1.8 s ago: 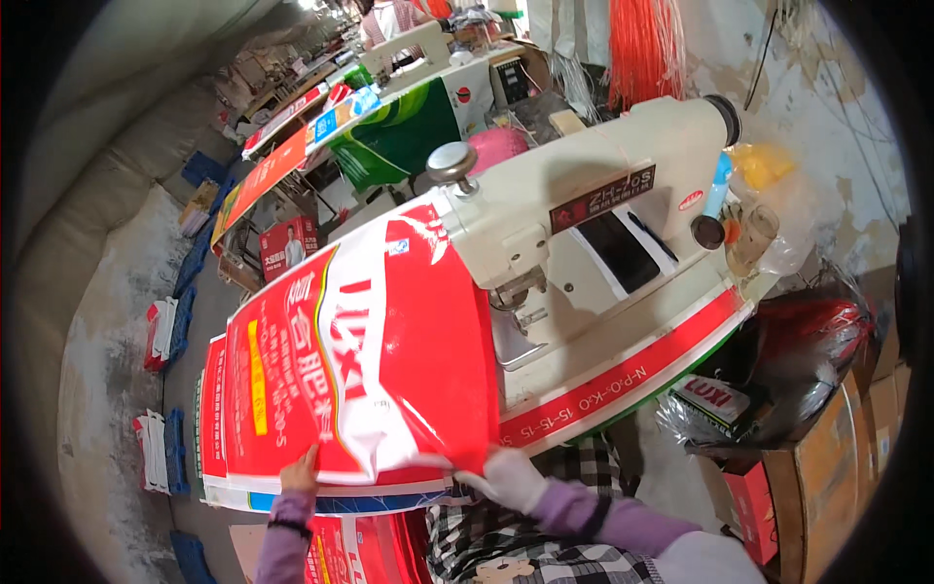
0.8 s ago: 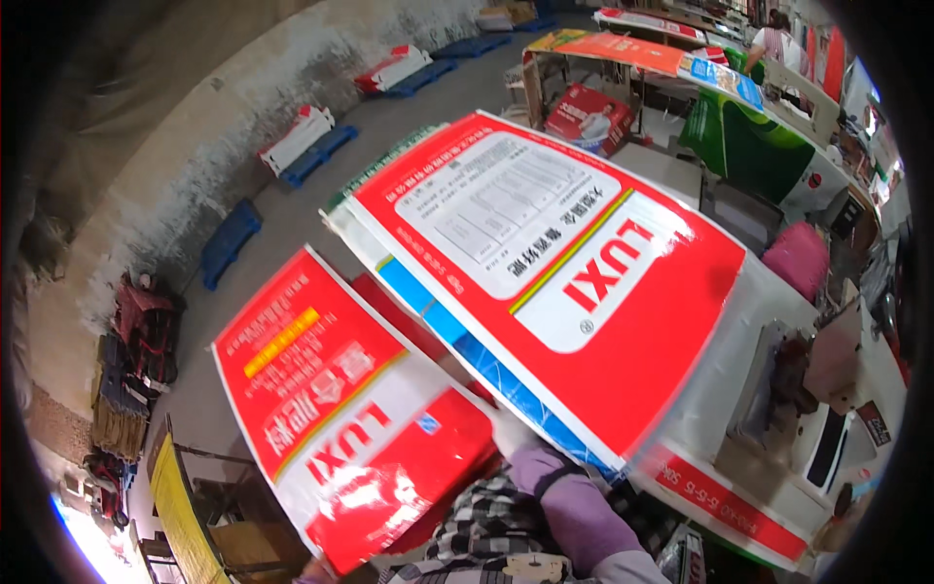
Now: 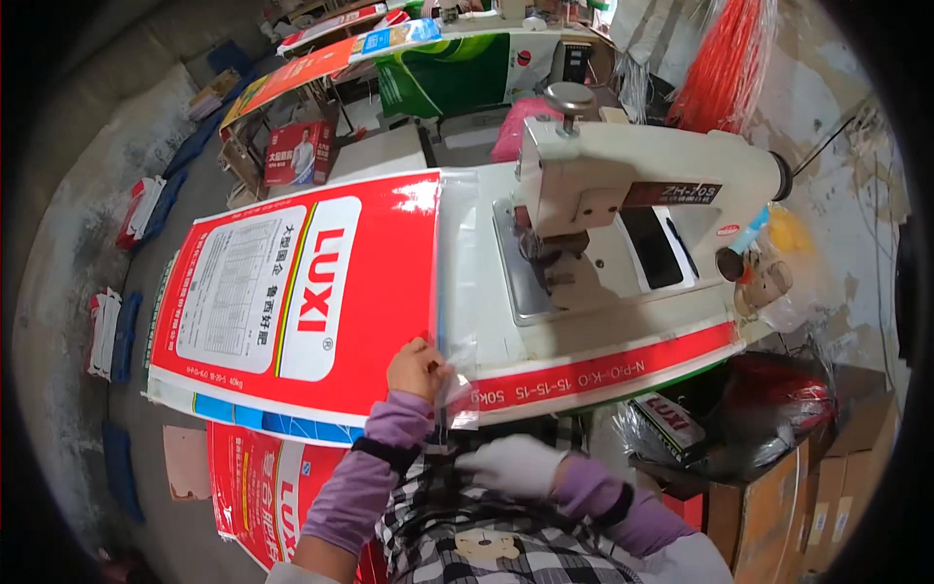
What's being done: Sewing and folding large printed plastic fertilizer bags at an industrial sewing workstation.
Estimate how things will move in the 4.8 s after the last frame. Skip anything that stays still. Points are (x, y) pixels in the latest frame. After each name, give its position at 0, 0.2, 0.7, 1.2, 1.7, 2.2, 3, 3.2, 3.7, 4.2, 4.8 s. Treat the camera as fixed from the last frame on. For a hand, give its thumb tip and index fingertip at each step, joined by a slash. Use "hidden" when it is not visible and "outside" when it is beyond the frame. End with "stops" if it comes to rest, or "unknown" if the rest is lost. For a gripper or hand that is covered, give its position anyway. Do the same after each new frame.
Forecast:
red LUXI fertilizer bag: (299, 292) (296, 293) (289, 285) (283, 288) (283, 291) (280, 331) (280, 346) (284, 356) (340, 331) (447, 365) (402, 242)
left hand: (453, 373)/(439, 365) (427, 356)/(428, 354) (392, 350)/(398, 350) (383, 375)/(382, 373) (398, 380)/(383, 378) (313, 509)/(305, 493) (271, 508)/(254, 513) (280, 532)/(273, 532) (311, 188)/(323, 175) (490, 251)/(512, 254) (398, 301)/(398, 297)
right hand: (478, 478)/(469, 467) (494, 367)/(496, 351) (448, 357)/(463, 338) (396, 391)/(386, 377) (397, 425)/(386, 421) (403, 332)/(409, 340) (475, 303)/(470, 303) (479, 292)/(469, 270) (505, 413)/(504, 389) (577, 474)/(573, 471) (536, 350)/(532, 329)

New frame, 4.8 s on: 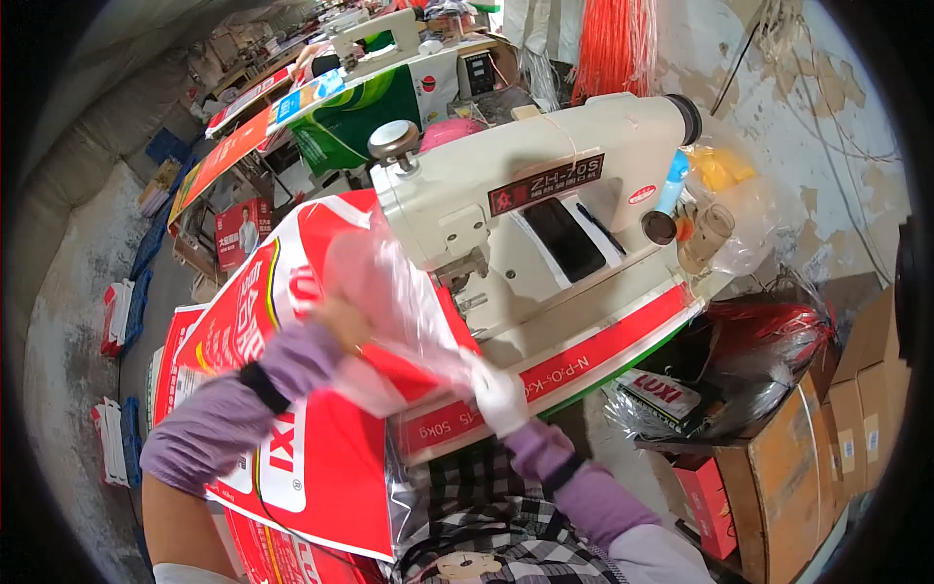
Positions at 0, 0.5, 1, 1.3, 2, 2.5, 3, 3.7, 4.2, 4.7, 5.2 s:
red LUXI fertilizer bag: (328, 307) (344, 372) (336, 377) (362, 330) (346, 334) (348, 301) (365, 337) (341, 376) (357, 385) (355, 341) (340, 316)
left hand: (339, 361)/(340, 356) (443, 475)/(453, 465) (437, 513)/(434, 500) (410, 456)/(424, 440) (405, 392)/(392, 392) (367, 303)/(333, 289) (469, 465)/(471, 453) (478, 484)/(472, 472) (498, 547)/(493, 537) (442, 499)/(436, 495) (247, 242)/(244, 217)
right hand: (476, 374)/(468, 355) (477, 378)/(455, 369) (453, 394)/(473, 368) (472, 397)/(477, 351) (453, 346)/(464, 302) (436, 370)/(424, 367) (450, 475)/(432, 473) (473, 507)/(459, 499) (471, 380)/(487, 338) (452, 339)/(452, 312) (472, 368)/(470, 339)

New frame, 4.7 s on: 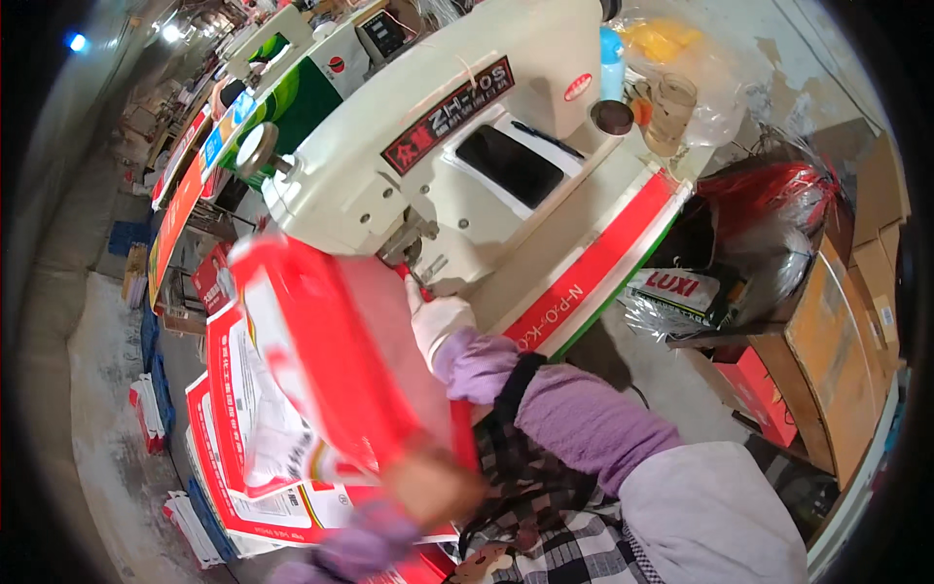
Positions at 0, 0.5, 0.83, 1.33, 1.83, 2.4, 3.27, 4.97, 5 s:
red LUXI fertilizer bag: (328, 358) (303, 337) (213, 319) (279, 425) (267, 453) (299, 448) (275, 433) (326, 577) (326, 577)
red LUXI fertilizer bag: (270, 489) (270, 489) (270, 489) (270, 489) (270, 489) (270, 489) (270, 489) (207, 455) (208, 454)
left hand: (467, 486)/(461, 485) (210, 299)/(199, 278) (96, 367)/(86, 355) (487, 396)/(489, 358) (444, 336)/(418, 292) (500, 516)/(526, 481) (292, 534)/(298, 527) (368, 495)/(362, 465) (370, 498)/(366, 469)
right hand: (430, 313)/(420, 285) (451, 342)/(439, 312) (393, 370)/(432, 366) (485, 487)/(498, 476) (512, 474)/(527, 473) (532, 455)/(529, 454) (384, 508)/(380, 496) (447, 402)/(426, 410) (458, 373)/(430, 398)

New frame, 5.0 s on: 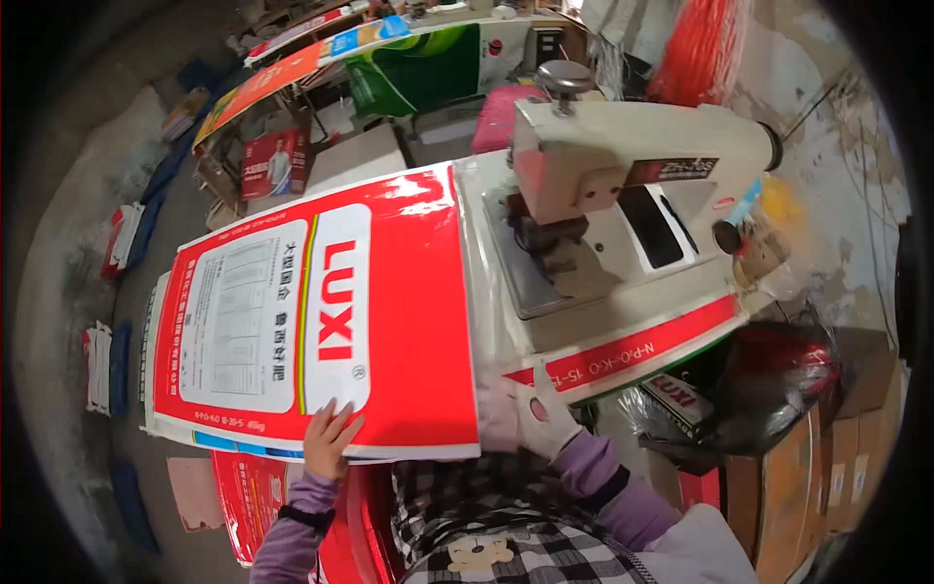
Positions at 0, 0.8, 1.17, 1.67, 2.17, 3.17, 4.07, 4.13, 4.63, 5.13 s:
red LUXI fertilizer bag: (314, 314) (277, 342) (244, 361) (296, 347) (304, 362) (237, 371) (192, 396) (218, 399) (278, 409) (373, 352)
left hand: (343, 449)/(361, 418) (457, 407)/(456, 409) (426, 419)/(428, 417) (429, 421)/(410, 387) (411, 427)/(406, 439) (383, 483)/(374, 476) (296, 551)/(290, 541) (286, 544)/(282, 536) (296, 566)/(301, 554) (279, 192)/(293, 173)
right hand: (532, 368)/(484, 379) (460, 387)/(459, 403) (433, 441)/(444, 420) (428, 444)/(434, 440) (447, 475)/(452, 470) (411, 453)/(410, 445) (489, 314)/(494, 294) (478, 329)/(469, 315) (465, 305)/(476, 301) (522, 427)/(505, 408)

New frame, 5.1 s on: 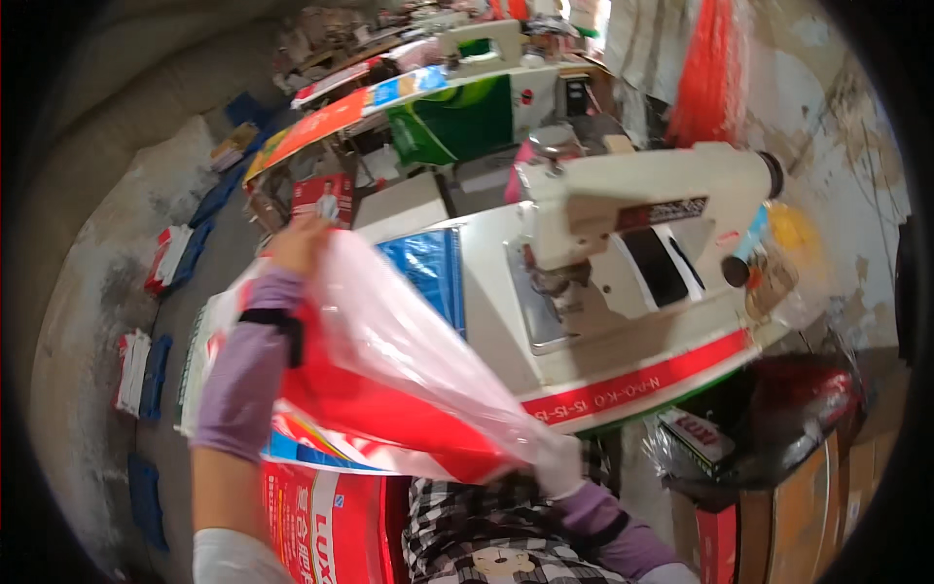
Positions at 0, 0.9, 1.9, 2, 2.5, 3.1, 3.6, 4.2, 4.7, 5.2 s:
red LUXI fertilizer bag: (387, 372) (443, 341) (390, 343) (394, 358) (437, 342) (414, 337) (439, 321) (391, 252) (401, 356) (359, 367)
left hand: (317, 237)/(329, 222) (517, 364)/(520, 347) (542, 474)/(557, 463) (531, 493)/(537, 479) (475, 497)/(472, 469) (519, 500)/(513, 486) (546, 486)/(577, 464) (294, 173)/(294, 158) (295, 355)/(327, 325) (495, 344)/(496, 315)
right hand: (520, 451)/(506, 433) (576, 481)/(568, 462) (560, 422)/(547, 406) (538, 447)/(529, 424) (543, 400)/(556, 357) (530, 359)/(544, 319) (528, 340)/(540, 307) (528, 381)/(525, 367) (506, 502)/(495, 485) (525, 499)/(534, 500)

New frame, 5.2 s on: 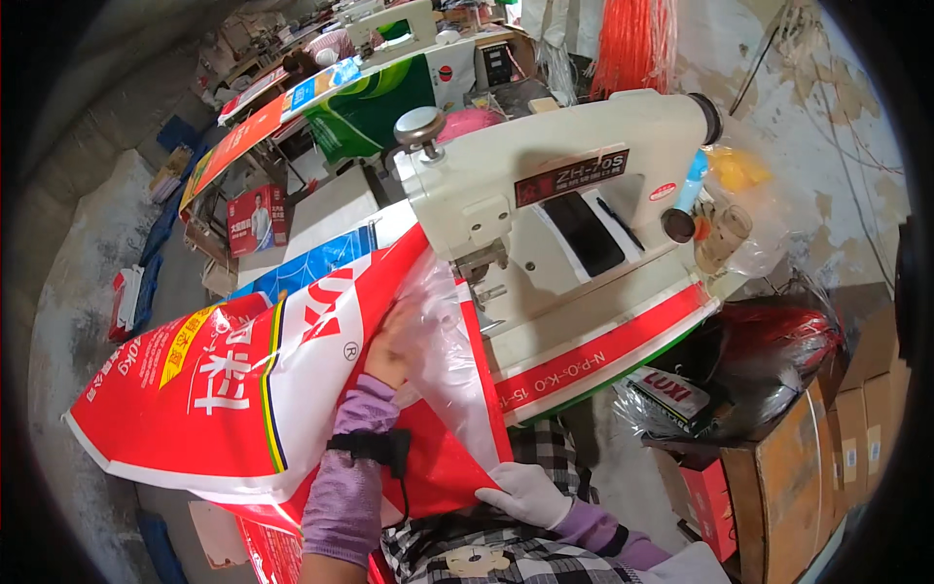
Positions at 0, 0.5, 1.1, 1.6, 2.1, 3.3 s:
red LUXI fertilizer bag: (292, 387) (301, 378) (305, 347) (289, 317) (253, 437) (313, 553)
left hand: (424, 340)/(421, 309) (467, 351)/(473, 338) (248, 486)/(213, 430) (238, 436)/(232, 421) outside outside
right hand: (480, 494)/(491, 492) (483, 498)/(507, 499) (482, 421)/(484, 413) (371, 406)/(374, 401) (348, 384)/(352, 368) (386, 487)/(363, 476)

